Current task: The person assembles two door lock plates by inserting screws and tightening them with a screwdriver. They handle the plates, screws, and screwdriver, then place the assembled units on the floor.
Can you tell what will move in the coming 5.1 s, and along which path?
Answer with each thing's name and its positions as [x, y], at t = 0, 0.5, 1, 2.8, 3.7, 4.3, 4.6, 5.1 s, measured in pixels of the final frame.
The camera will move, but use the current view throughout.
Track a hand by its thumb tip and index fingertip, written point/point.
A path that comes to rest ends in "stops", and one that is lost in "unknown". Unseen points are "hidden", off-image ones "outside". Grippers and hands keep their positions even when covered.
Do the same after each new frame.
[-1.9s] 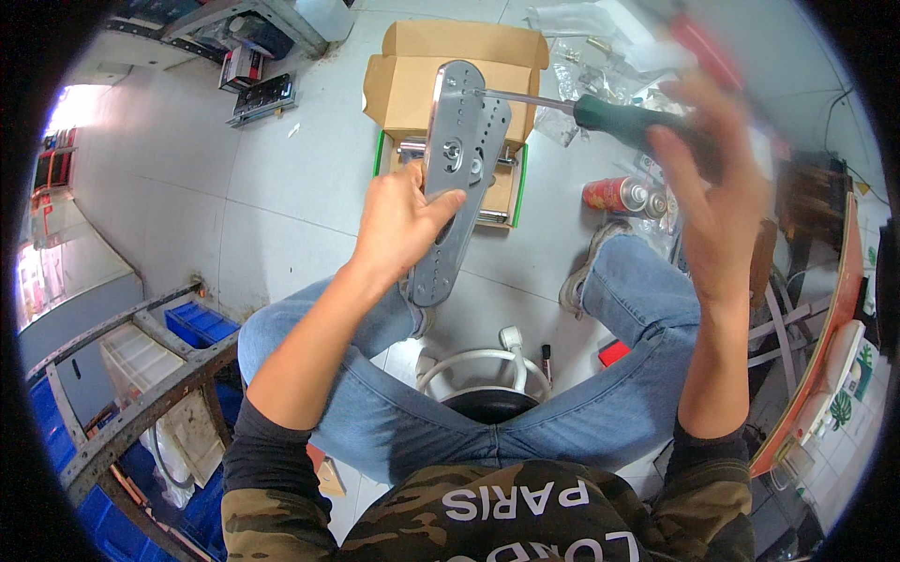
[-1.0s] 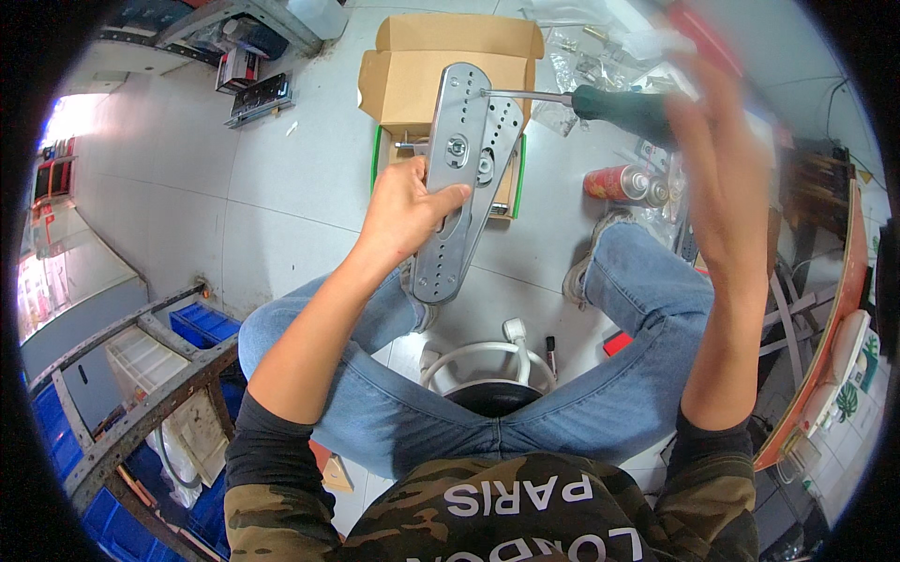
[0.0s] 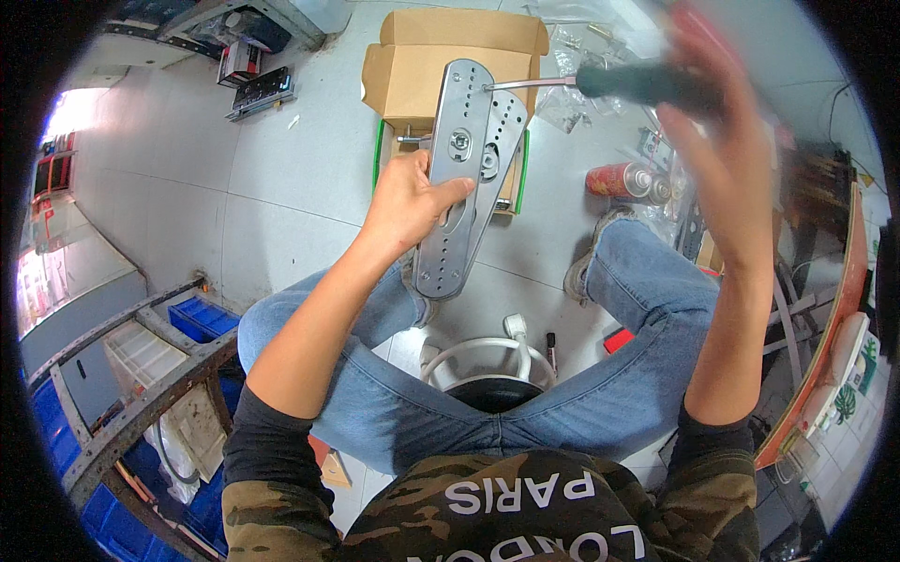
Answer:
left hand: [469, 186]/[460, 182] [476, 191]/[465, 184] [473, 185]/[462, 185] [469, 181]/[465, 181] [471, 181]/[465, 177] [469, 179]/[463, 170] [468, 179]/[462, 165] [467, 174]/[461, 157]
right hand: [675, 91]/[672, 32] [679, 101]/[687, 33] [668, 114]/[702, 38] [661, 115]/[670, 58] [659, 122]/[666, 70] [671, 99]/[684, 36] [656, 113]/[658, 72] [671, 108]/[674, 68]

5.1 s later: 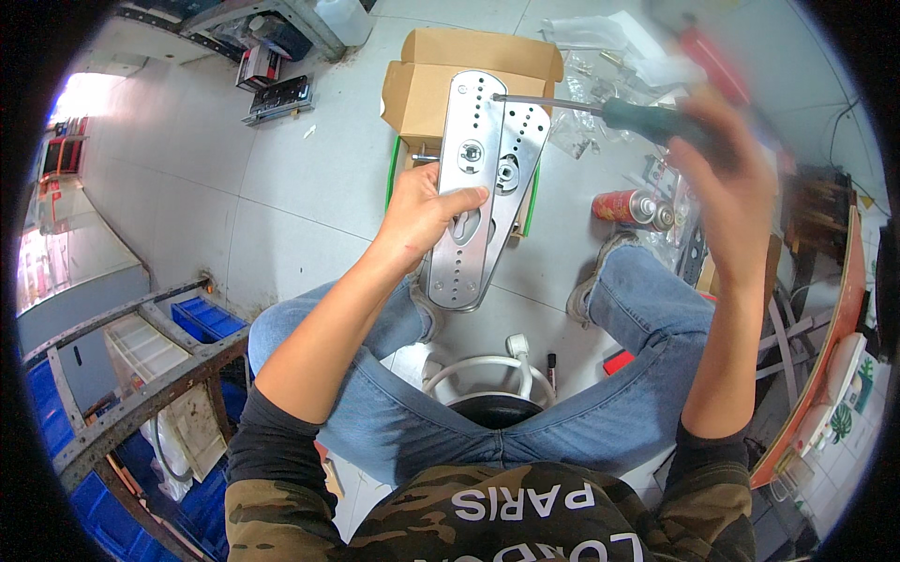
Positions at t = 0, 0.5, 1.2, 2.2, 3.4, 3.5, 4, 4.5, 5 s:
green-handled screwdriver: [622, 114] [637, 116] [628, 119] [617, 133] [634, 119] [632, 116] [623, 118] [599, 118] [610, 120]
silver door lock plate with handle: [465, 188] [450, 174] [455, 170] [457, 175] [448, 165] [451, 166] [459, 173] stops
silver door lock plate with handle: [502, 197] [489, 180] [486, 173] [486, 182] [480, 170] [481, 173] [491, 179] [486, 184] [485, 185]
left hand: [484, 196]/[478, 179] [466, 176]/[463, 168] [468, 177]/[465, 174] [468, 185]/[460, 182] [464, 176]/[461, 169] [466, 178]/[463, 171] [478, 186]/[470, 177] [473, 187]/[462, 182] [468, 190]/[459, 183]
right hand: [678, 144]/[683, 106] [696, 139]/[703, 109] [676, 147]/[689, 111] [669, 137]/[684, 112] [695, 139]/[700, 119] [694, 140]/[700, 117] [682, 147]/[693, 119] [650, 175]/[659, 115] [670, 153]/[691, 103]

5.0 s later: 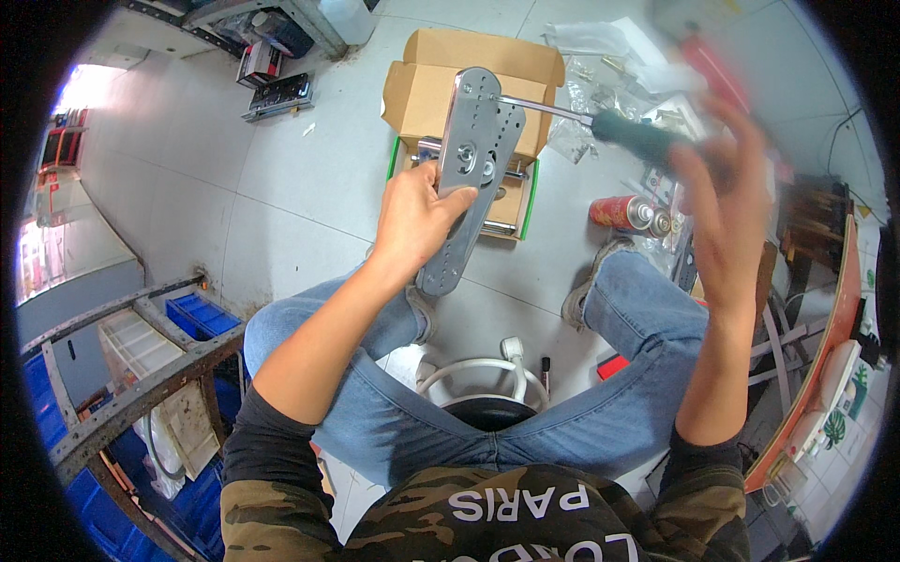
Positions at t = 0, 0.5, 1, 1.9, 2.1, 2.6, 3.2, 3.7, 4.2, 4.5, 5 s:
green-handled screwdriver: [613, 128] [619, 127] [620, 129] [611, 121] [621, 125] [613, 129] [627, 132] [630, 127] [701, 88] [570, 175] [566, 186]
silver door lock plate with handle: [460, 181] [460, 180] [458, 181] [454, 180] [459, 179] [456, 179] [464, 185] [459, 183] [441, 169] [381, 144] [371, 142]
silver door lock plate with handle: [485, 188] [483, 186] [482, 186] [479, 184] [482, 184] [480, 185] [484, 190] [483, 188] [473, 175] [425, 143] [421, 145]
left hand: [469, 193]/[459, 185] [469, 192]/[459, 185] [465, 195]/[456, 185] [464, 192]/[455, 183] [466, 193]/[457, 184] [464, 192]/[455, 183] [468, 199]/[457, 189] [465, 197]/[454, 188] [456, 174]/[453, 167] [400, 131]/[397, 129] [397, 134]/[394, 129]
right hand: [672, 162]/[693, 112] [665, 151]/[684, 105] [665, 163]/[687, 118] [663, 155]/[680, 109] [666, 155]/[683, 117] [665, 158]/[680, 128] [668, 164]/[683, 137] [662, 170]/[672, 132] [742, 134]/[746, 118] [585, 183]/[588, 163] [597, 178]/[599, 185]

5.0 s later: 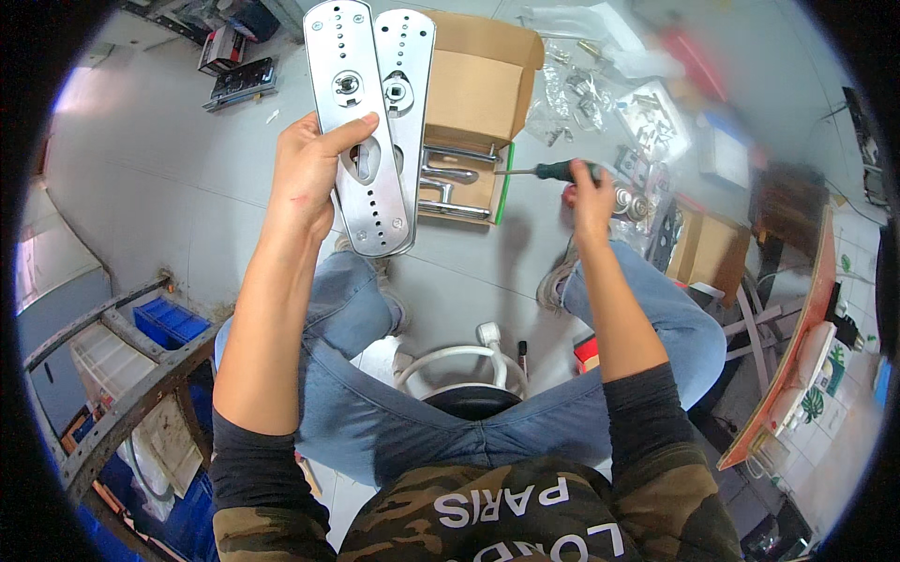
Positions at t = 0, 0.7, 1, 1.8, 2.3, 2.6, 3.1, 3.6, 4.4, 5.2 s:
green-handled screwdriver: [551, 171] [516, 184] stops
silver door lock plate with handle: [357, 126] [414, 144] [434, 167] [438, 180] [437, 183] [395, 203] stops
silver door lock plate with handle: [401, 129] [437, 159] [448, 180] [532, 194] [513, 193] [519, 186] [545, 179] [510, 171] [506, 163] [500, 162]
perforated silver backing plate: hidden hidden hidden [532, 194] [513, 193] [519, 186] [545, 179] [512, 171] [536, 191] [572, 177]
left hand: [376, 118]/[371, 112] [418, 161]/[412, 155] [430, 177]/[421, 176] [422, 196]/[426, 189] [421, 193]/[422, 188] [494, 137]/[500, 152] [534, 168]/[512, 128] [494, 157]/[482, 131] [505, 163]/[498, 142] [479, 144]/[477, 120]
right hand: [576, 162]/[577, 169] [530, 220]/[534, 217] [486, 155]/[452, 155] [554, 180]/[556, 181] [534, 180]/[531, 180] [543, 163]/[535, 158] [554, 185]/[562, 122] [532, 203]/[544, 138] [540, 220]/[556, 180] [563, 210]/[588, 176]

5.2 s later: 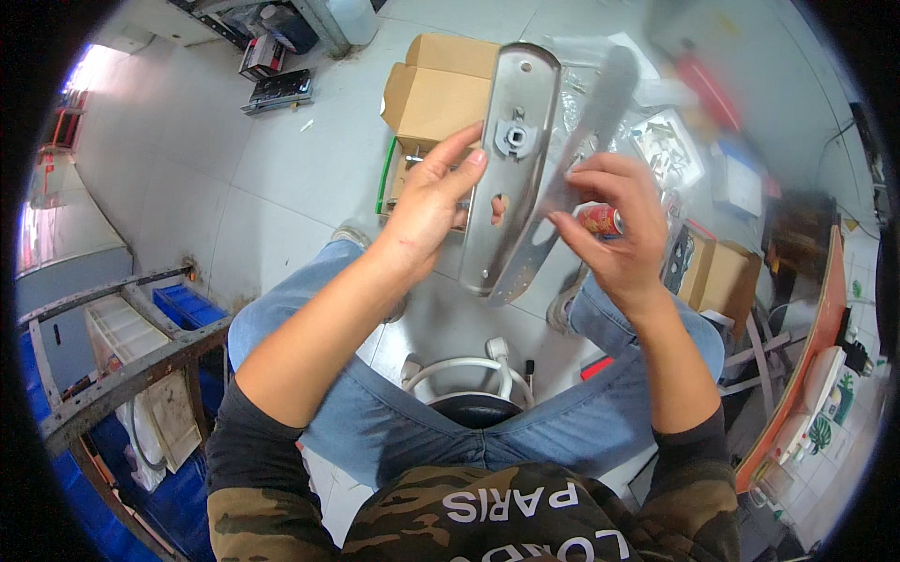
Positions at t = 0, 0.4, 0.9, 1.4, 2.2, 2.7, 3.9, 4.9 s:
silver door lock plate with handle: [506, 171] [508, 191] [508, 192] [495, 193] [487, 213] [490, 140] [471, 180] [465, 194]
perforated silver backing plate: [565, 183] [535, 199] [533, 201] [534, 186] [530, 195] [566, 178] [785, 159] [692, 295]
left hand: [486, 153]/[488, 135] [504, 174]/[507, 158] [516, 187]/[508, 161] [487, 175]/[480, 160] [468, 162]/[479, 158] [463, 161]/[470, 155] [473, 156]/[479, 144] [466, 171]/[464, 168]
right hand: [558, 213]/[578, 180] [542, 229]/[551, 195] [539, 233]/[548, 201] [526, 222]/[548, 193] [524, 223]/[541, 195] [560, 200]/[583, 172] [773, 177]/[786, 160] [692, 302]/[687, 289]

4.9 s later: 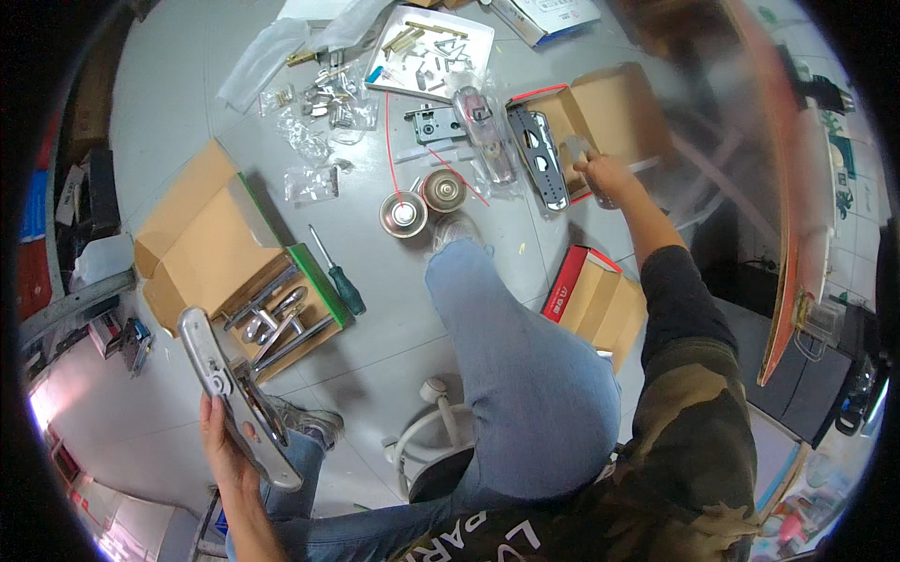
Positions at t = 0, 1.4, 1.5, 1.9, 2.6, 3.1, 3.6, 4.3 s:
silver door lock plate with handle: [236, 400] [172, 424] [166, 439] [183, 440] [229, 432] [242, 437] [281, 428] [268, 428]
perforated black gasket plate: [539, 157] [151, 403] [157, 412] [181, 409] [239, 413] [252, 419] [289, 412] [275, 414]
left hand: [215, 394]/[219, 376] [156, 447]/[146, 395] [146, 458]/[138, 405] [168, 452]/[155, 400] [218, 444]/[203, 394] [231, 448]/[213, 398] [250, 448]/[245, 398] [291, 450]/[240, 391]
right hand: [594, 176]/[577, 167] [233, 476]/[240, 456] [222, 473]/[228, 458] [233, 457]/[241, 446] [216, 432]/[219, 393] [221, 424]/[227, 402] [195, 350]/[215, 322] [195, 352]/[216, 343]

